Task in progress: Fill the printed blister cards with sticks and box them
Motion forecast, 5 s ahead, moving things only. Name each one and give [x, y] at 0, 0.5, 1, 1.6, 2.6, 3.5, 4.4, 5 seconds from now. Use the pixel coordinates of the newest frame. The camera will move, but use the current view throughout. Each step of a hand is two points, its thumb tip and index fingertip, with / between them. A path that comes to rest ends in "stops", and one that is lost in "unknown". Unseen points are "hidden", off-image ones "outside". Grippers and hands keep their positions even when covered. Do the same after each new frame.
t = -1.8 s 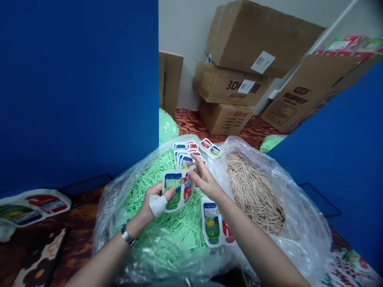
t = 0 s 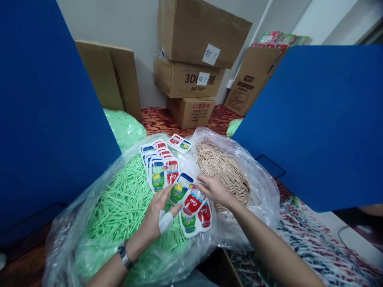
green and red soda-print card pouch: [187, 195] [187, 215] [186, 201] [182, 200] [181, 189] [177, 185] [185, 195] [181, 197]
small bunch of brown sticks: hidden hidden hidden hidden [213, 177] [229, 183] [226, 184] [201, 178]
left hand: [177, 204]/[173, 185] [188, 213]/[184, 220] [189, 209]/[187, 205] [186, 209]/[185, 206] [188, 192]/[185, 190] [182, 188]/[177, 183] [192, 202]/[188, 195] [188, 204]/[185, 203]
right hand: [194, 185]/[197, 188] [186, 200]/[187, 199] [208, 169]/[204, 168] [202, 167]/[203, 164] [212, 173]/[210, 177] [223, 181]/[221, 180] [226, 169]/[220, 172] [199, 178]/[191, 180]

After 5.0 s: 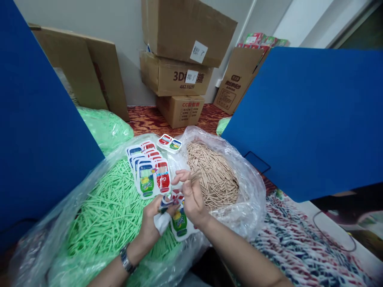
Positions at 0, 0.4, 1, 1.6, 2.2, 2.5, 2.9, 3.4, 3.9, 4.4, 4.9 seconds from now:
green and red soda-print card pouch: [169, 203] [169, 199] [128, 198] [138, 208] [140, 212] [127, 204] [120, 194] [123, 194] [117, 194] [129, 197] [138, 197]
small bunch of brown sticks: [189, 182] [176, 193] [137, 192] [148, 199] hidden hidden hidden hidden hidden hidden hidden
small bunch of green sticks: hidden hidden hidden hidden hidden hidden hidden [148, 207] [141, 200] [156, 174] [149, 166]
left hand: [177, 208]/[174, 208] [173, 206]/[172, 203] [140, 205]/[134, 202] [146, 213]/[146, 206] [137, 211]/[137, 210] [132, 209]/[127, 217] [123, 203]/[113, 213] [127, 204]/[117, 214] [121, 201]/[114, 210] [131, 206]/[124, 214] [142, 210]/[133, 219]
right hand: [187, 183]/[179, 184] [187, 185]/[184, 165] [159, 209]/[160, 206] [160, 181]/[165, 159] [143, 204]/[143, 188] [120, 204]/[133, 200] [156, 209]/[155, 205] [150, 210]/[152, 209] [147, 204]/[144, 204] [152, 171]/[150, 174] [140, 176]/[133, 179]

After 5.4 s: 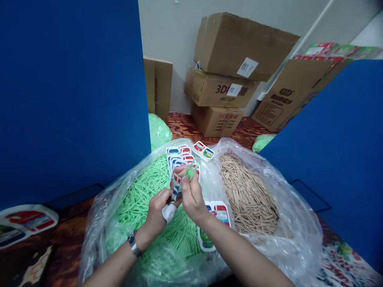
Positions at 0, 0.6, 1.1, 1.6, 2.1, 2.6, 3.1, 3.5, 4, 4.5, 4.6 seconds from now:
green and red soda-print card pouch: [176, 190] [180, 190] [182, 193] [186, 185] [185, 179] [184, 179] [182, 170] [182, 171] hidden hidden hidden
stack of filled soda-print card pouches: [180, 157] [180, 157] [180, 157] [180, 157] [182, 159] [181, 163] [180, 161] [181, 164] [183, 172] [187, 170] [195, 163]
small bunch of green sticks: [190, 173] [174, 187] hidden hidden hidden hidden hidden hidden hidden hidden hidden
left hand: [176, 199]/[172, 206] [173, 194]/[176, 195] [177, 198]/[173, 185] [180, 194]/[184, 188] [180, 188]/[183, 183] [179, 186]/[182, 183] [179, 177]/[179, 175] [178, 172]/[179, 173] [179, 176]/[162, 155] [182, 175]/[179, 160] [187, 175]/[182, 157]
right hand: [185, 178]/[178, 176] [185, 177]/[184, 173] [187, 185]/[188, 183] [189, 171]/[191, 161] [186, 166]/[187, 155] [183, 158]/[185, 155] [183, 149]/[184, 148] [182, 147]/[183, 148] [189, 161]/[185, 164] [187, 178]/[201, 153] [193, 176]/[211, 149]

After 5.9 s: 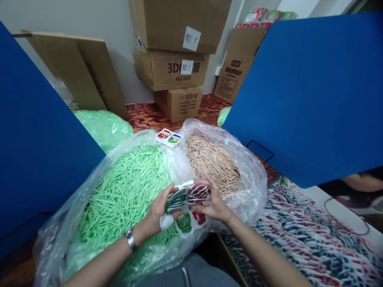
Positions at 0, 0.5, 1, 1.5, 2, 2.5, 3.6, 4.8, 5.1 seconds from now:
stack of filled soda-print card pouches: [188, 197] [188, 207] [187, 199] [187, 196] [187, 192] [188, 190] [188, 190] [184, 193] [185, 191]
left hand: [179, 211]/[173, 184] [177, 210]/[174, 188] [181, 205]/[178, 183] [182, 204]/[181, 186] [181, 201]/[180, 185] stops
right hand: [193, 209]/[206, 177] [196, 213]/[200, 191] [191, 208]/[208, 177] [192, 209]/[209, 174] [189, 200]/[202, 170] [206, 203]/[203, 190] [202, 200]/[201, 194] [186, 209]/[184, 195] [191, 203]/[182, 192]

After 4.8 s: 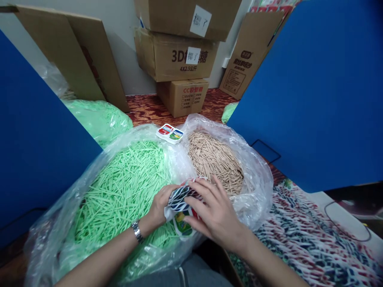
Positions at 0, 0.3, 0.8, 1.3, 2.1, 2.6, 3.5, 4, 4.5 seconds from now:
stack of filled soda-print card pouches: [185, 196] [186, 194] [185, 183] [297, 259] outside outside outside outside hidden
left hand: [180, 204]/[183, 189] [179, 204]/[182, 189] [180, 197]/[183, 185] [281, 273]/[270, 255] unknown
right hand: [186, 215]/[185, 200] [192, 207]/[183, 196] [192, 208]/[199, 177] outside/[351, 255] outside outside outside outside outside/[357, 273]

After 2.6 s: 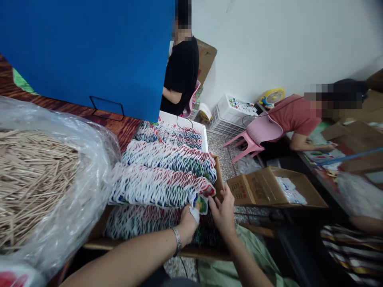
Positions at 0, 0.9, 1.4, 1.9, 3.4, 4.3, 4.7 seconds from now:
right hand: [211, 198]/[224, 184] [204, 186]/[207, 181] [212, 187]/[211, 176] [129, 211]/[129, 191] outside outside outside

